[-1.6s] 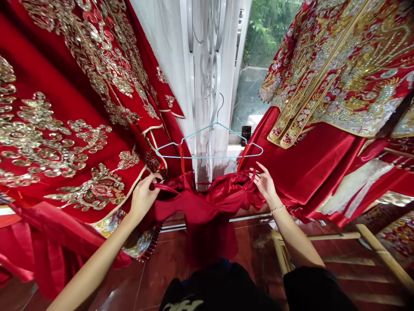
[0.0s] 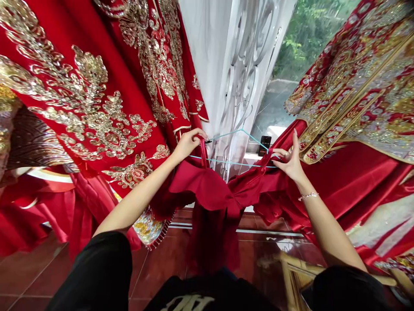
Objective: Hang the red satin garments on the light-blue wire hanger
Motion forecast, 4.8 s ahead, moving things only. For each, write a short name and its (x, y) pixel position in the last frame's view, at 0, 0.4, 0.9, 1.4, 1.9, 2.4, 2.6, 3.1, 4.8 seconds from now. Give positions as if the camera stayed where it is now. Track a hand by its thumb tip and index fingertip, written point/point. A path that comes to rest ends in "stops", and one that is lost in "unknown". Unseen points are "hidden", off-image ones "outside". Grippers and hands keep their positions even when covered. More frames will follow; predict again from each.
red satin dress: (219, 206) (222, 206) (218, 204) (219, 202) (220, 199) (224, 198) (224, 198) (226, 197) (224, 190)
left hand: (201, 141)/(205, 138) (193, 150)/(199, 139) (182, 169)/(176, 171) (178, 150)/(180, 150) (177, 146)/(178, 145) (216, 128)/(220, 123) (222, 142)/(227, 134) (216, 136)/(229, 130) (219, 200)/(222, 204)
right hand: (271, 162)/(297, 132) (273, 162)/(275, 145) (270, 165)/(267, 151) (265, 162)/(265, 150) (271, 156)/(263, 151) (272, 159)/(264, 153) (268, 161)/(267, 152) (279, 160)/(281, 162) (270, 180)/(277, 168)

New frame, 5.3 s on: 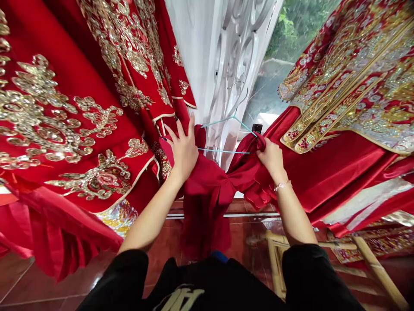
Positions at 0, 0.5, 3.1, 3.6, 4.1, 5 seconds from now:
red satin dress: (212, 190) (212, 195) (209, 236) (210, 235) (214, 238) (224, 236)
right hand: (260, 152)/(259, 142) (269, 150)/(267, 146) (243, 222)/(243, 221) (245, 221)/(238, 213) (250, 221)/(249, 213) (253, 227)/(256, 222)

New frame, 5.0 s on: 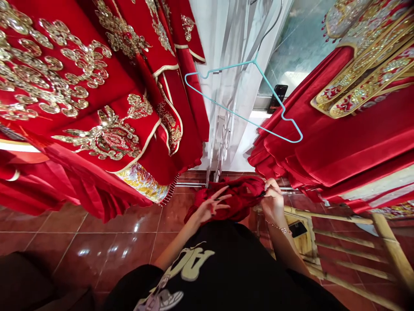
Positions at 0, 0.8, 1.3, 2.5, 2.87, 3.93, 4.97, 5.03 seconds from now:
red satin dress: (233, 199) (226, 207) (232, 198) (235, 200) (234, 200) (228, 198) (212, 203) (213, 202)
left hand: (217, 198)/(224, 191) (230, 194)/(227, 195) (217, 185)/(213, 188) (220, 191)/(214, 192) (215, 191)/(211, 191) (207, 186)/(203, 182) (209, 182)/(209, 177) (209, 182)/(208, 178)
right hand: (263, 194)/(267, 189) (254, 203)/(257, 199) (266, 197)/(269, 193) (266, 197)/(269, 194) (265, 199)/(268, 196) (259, 191)/(260, 187) (215, 203)/(213, 200) (216, 203)/(214, 197)

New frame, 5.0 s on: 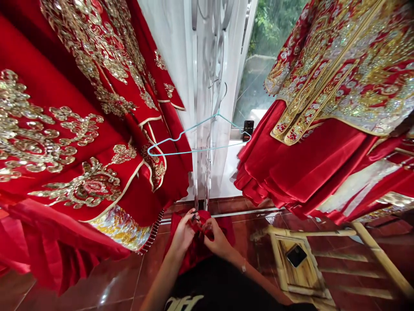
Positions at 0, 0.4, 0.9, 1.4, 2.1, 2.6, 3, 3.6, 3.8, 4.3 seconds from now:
red satin dress: (199, 238) (198, 242) (217, 225) (223, 206) (222, 202) (220, 205) (222, 208) (207, 207) (205, 206) (209, 208)
light-blue wire hanger: (210, 133) (210, 133) (210, 133) (210, 133) (210, 133) (210, 133) (208, 138) (217, 136) (219, 136) (219, 139)
left hand: (194, 216)/(193, 210) (187, 224)/(186, 221) (168, 256)/(165, 256) (157, 237)/(154, 215) (142, 226)/(113, 207) (147, 215)/(123, 195) (155, 210)/(131, 188) (138, 154)/(142, 148) (142, 136)/(149, 132) (178, 138)/(177, 131)
right hand: (203, 239)/(200, 232) (216, 233)/(205, 228) (252, 178)/(248, 169) (266, 144)/(267, 137) (261, 140)/(261, 135) (248, 140)/(248, 135) (245, 146)/(243, 140) (250, 136)/(250, 140) (253, 135)/(254, 140) (251, 143)/(250, 148)

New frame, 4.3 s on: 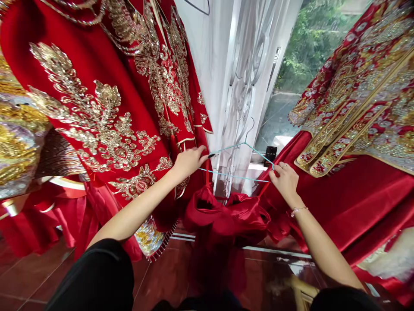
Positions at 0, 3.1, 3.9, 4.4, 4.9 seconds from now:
red satin dress: (223, 226) (224, 211) (226, 213) (219, 214) (220, 210)
light-blue wire hanger: (241, 162) (243, 158) (238, 159) (231, 157) (235, 160)
left hand: (206, 156)/(206, 151) (204, 165)/(205, 159) (189, 174)/(192, 165) (184, 186)/(178, 189) (192, 170)/(183, 170)
right hand: (272, 169)/(272, 173) (283, 171)/(309, 147) (290, 164)/(288, 158) (250, 154)/(246, 145) (270, 163)/(268, 150)

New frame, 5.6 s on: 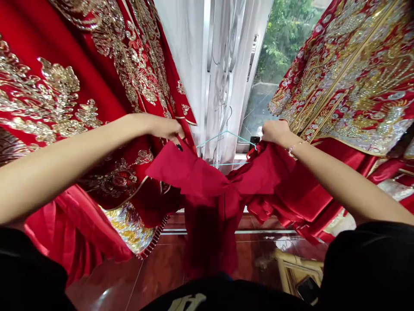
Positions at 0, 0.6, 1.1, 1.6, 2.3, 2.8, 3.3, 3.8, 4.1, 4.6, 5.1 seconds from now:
red satin dress: (213, 192) (215, 192) (213, 191) (209, 197) (211, 196) (209, 195) (208, 196) (208, 198) (208, 198) (209, 192) (207, 194)
light-blue wire hanger: (225, 149) (225, 149) (222, 147) (216, 151) (223, 146) (223, 145) (223, 145) (221, 147) (221, 147) (221, 146) (218, 149)
left hand: (183, 146)/(178, 146) (200, 150)/(207, 136) (208, 154)/(206, 156) (199, 157)/(195, 160) (194, 153)/(190, 158) (194, 154)/(188, 158) (194, 155)/(190, 159) (192, 155)/(188, 158) (194, 154)/(189, 157) (190, 153)/(187, 157) (186, 153)/(183, 155)
right hand: (253, 135)/(256, 129) (253, 137)/(248, 133) (231, 146)/(223, 129) (220, 153)/(207, 138) (201, 152)/(202, 153) (203, 156)/(208, 148) (202, 156)/(206, 147) (200, 155)/(195, 158) (198, 155)/(191, 159) (191, 156)/(188, 162) (221, 144)/(217, 141)

